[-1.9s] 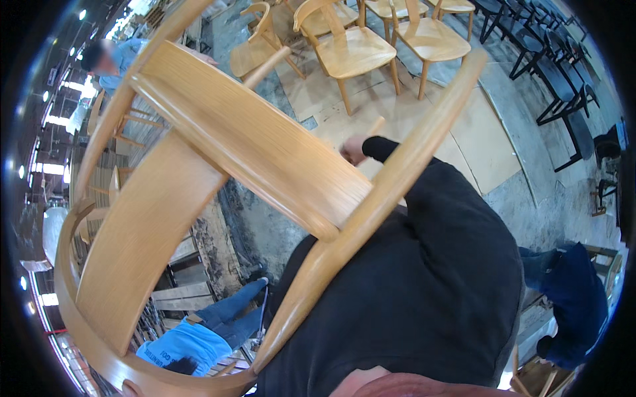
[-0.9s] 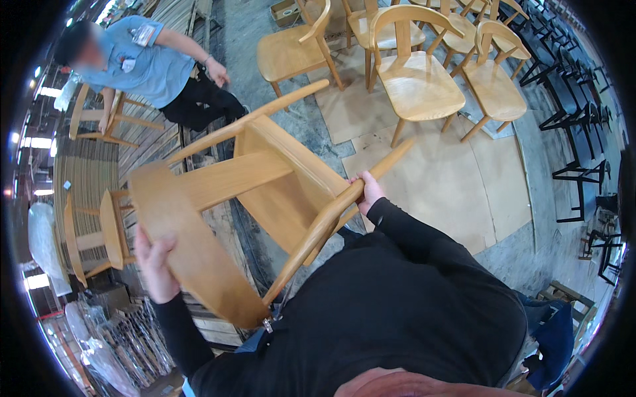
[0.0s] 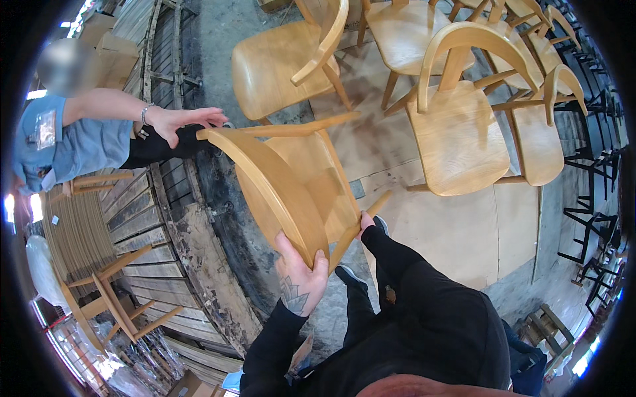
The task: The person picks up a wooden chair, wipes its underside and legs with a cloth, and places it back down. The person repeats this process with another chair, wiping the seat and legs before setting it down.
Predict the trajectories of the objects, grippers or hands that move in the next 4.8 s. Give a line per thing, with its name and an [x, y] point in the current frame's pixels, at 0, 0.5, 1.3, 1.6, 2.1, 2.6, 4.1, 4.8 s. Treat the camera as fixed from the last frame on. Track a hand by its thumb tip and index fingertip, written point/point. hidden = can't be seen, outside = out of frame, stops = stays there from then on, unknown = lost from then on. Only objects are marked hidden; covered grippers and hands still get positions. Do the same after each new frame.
light wooden chair with curved backrest: [296, 189] [303, 181] [337, 189] [328, 192] [325, 191] hidden hidden hidden
left hand: [319, 253]/[289, 226] [368, 219]/[345, 193] [426, 214]/[406, 188] [391, 228]/[382, 218] [347, 374]/[354, 377] [433, 372]/[438, 370] [434, 386]/[441, 382] outside/[421, 392]
right hand: [359, 209]/[346, 210] [366, 208]/[355, 210] [408, 200]/[399, 201] [432, 227]/[431, 226] [409, 252]/[412, 245] [345, 332]/[341, 328] [347, 381]/[345, 378] outside

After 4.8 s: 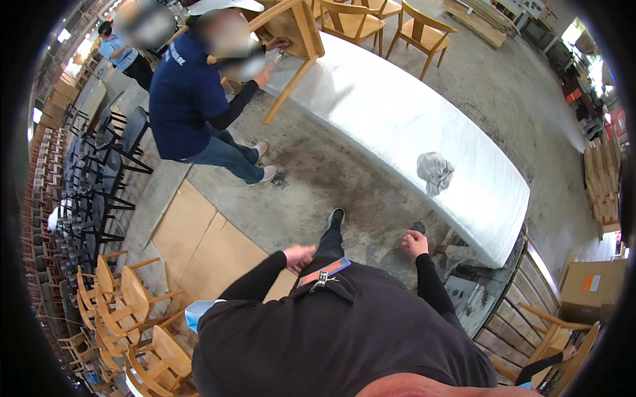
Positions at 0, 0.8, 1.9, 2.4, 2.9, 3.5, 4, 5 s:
left hand: [317, 243]/[312, 258] [330, 111]/[307, 116] [327, 113]/[311, 125] stops
right hand: [411, 234]/[410, 230] [462, 200]/[472, 213] [466, 205]/[475, 217] [464, 203]/[473, 215] [461, 201]/[471, 213] stops

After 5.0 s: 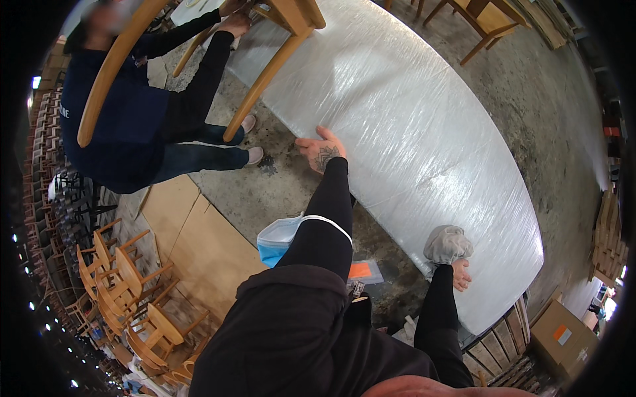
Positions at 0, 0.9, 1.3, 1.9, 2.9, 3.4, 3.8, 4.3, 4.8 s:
gray wiping cloth: [447, 244] [447, 244] [447, 244] [447, 244] [447, 244] [442, 233] [440, 273] [417, 341] [387, 330]
left hand: [317, 127]/[294, 142] [317, 127]/[293, 142] [317, 127]/[293, 142] [317, 127]/[294, 142] [317, 133]/[294, 146] [289, 283]/[278, 291] [302, 317]/[298, 323] [313, 311]/[317, 321] outside
right hand: [467, 262]/[472, 280] [468, 262]/[471, 281] [467, 262]/[472, 281] [467, 262]/[472, 280] [466, 262]/[471, 281] [435, 252]/[456, 243] [450, 283]/[448, 275] [421, 339]/[413, 333] [403, 327]/[394, 322]

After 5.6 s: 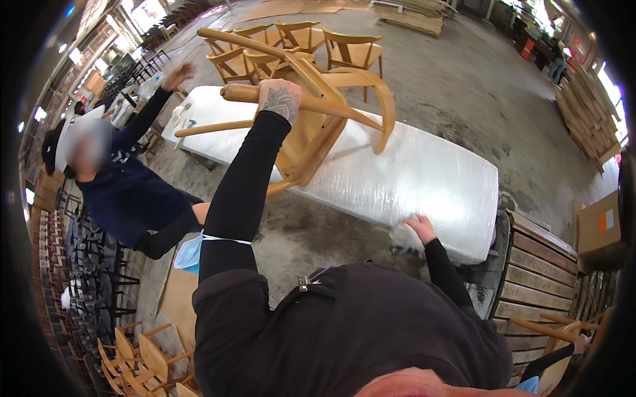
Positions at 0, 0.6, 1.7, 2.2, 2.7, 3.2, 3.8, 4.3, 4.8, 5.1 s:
light wooden chair with curved backrest: [310, 134] [305, 139] [316, 125] [335, 126] [337, 126] [336, 120] [336, 119] [337, 119] [352, 136] [358, 142]
gray wiping cloth: [405, 236] [325, 142] [363, 100] [380, 86] [380, 85] [381, 76] [385, 71] [402, 90] [416, 117] [434, 144]
left hand: [289, 94]/[285, 96] [300, 85]/[295, 86] [237, 174]/[235, 178] [294, 180]/[288, 185] [298, 189]/[291, 195] [318, 181]/[309, 184] [330, 176]/[322, 180] [344, 211]/[333, 212] [359, 260]/[350, 258] [353, 271]/[346, 270]
right hand: [405, 218]/[404, 221] [318, 118]/[322, 96] [344, 73]/[347, 65] [366, 62]/[366, 56] [365, 56]/[366, 49] [364, 51]/[365, 45] [370, 51]/[369, 45] [386, 68]/[384, 61] [401, 88]/[399, 75] [420, 108]/[421, 92]

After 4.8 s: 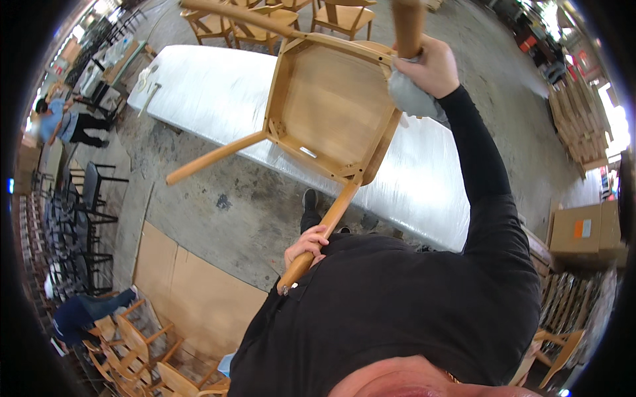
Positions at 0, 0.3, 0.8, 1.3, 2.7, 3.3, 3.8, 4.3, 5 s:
light wooden chair with curved backrest: [330, 104] [345, 114] [342, 129] [358, 132] [369, 124] [410, 142] [467, 180] [487, 204] [496, 213]
gray wiping cloth: [410, 94] [431, 131] [430, 154] hidden hidden hidden hidden hidden hidden
left hand: [328, 253]/[318, 251] [322, 265]/[314, 263] [343, 260]/[334, 259] [384, 292]/[384, 285] [294, 39]/[292, 40] [317, 22]/[312, 24] [461, 96]/[455, 95] [457, 107]/[456, 103] [454, 88]/[451, 87]
right hand: [398, 59]/[398, 44] [420, 87]/[422, 67] [436, 120]/[447, 103] [379, 261]/[389, 234] [371, 223]/[375, 235] [384, 233]/[385, 242] [442, 275]/[439, 277] [442, 268]/[439, 271] [449, 258]/[446, 261]

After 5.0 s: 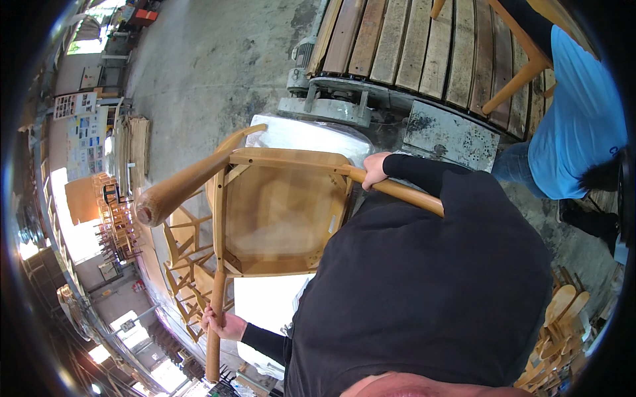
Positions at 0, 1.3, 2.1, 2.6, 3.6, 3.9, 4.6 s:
light wooden chair with curved backrest: [281, 210] [272, 239] [232, 289] [222, 301] [249, 261] stops
gray wiping cloth: hidden [381, 165] [322, 175] [311, 156] [290, 183] [287, 225] [188, 190]
left hand: [206, 319]/[206, 319] [205, 314]/[203, 314] [199, 348]/[208, 349] [203, 348]/[210, 348] [233, 299]/[228, 298] [300, 240]/[285, 226] [181, 213]/[165, 210]
right hand: [369, 190]/[378, 179] [346, 181]/[358, 153] [317, 179]/[308, 150] [299, 146]/[297, 134] [272, 160]/[267, 173] [274, 219]/[265, 203] [212, 182]/[175, 143]

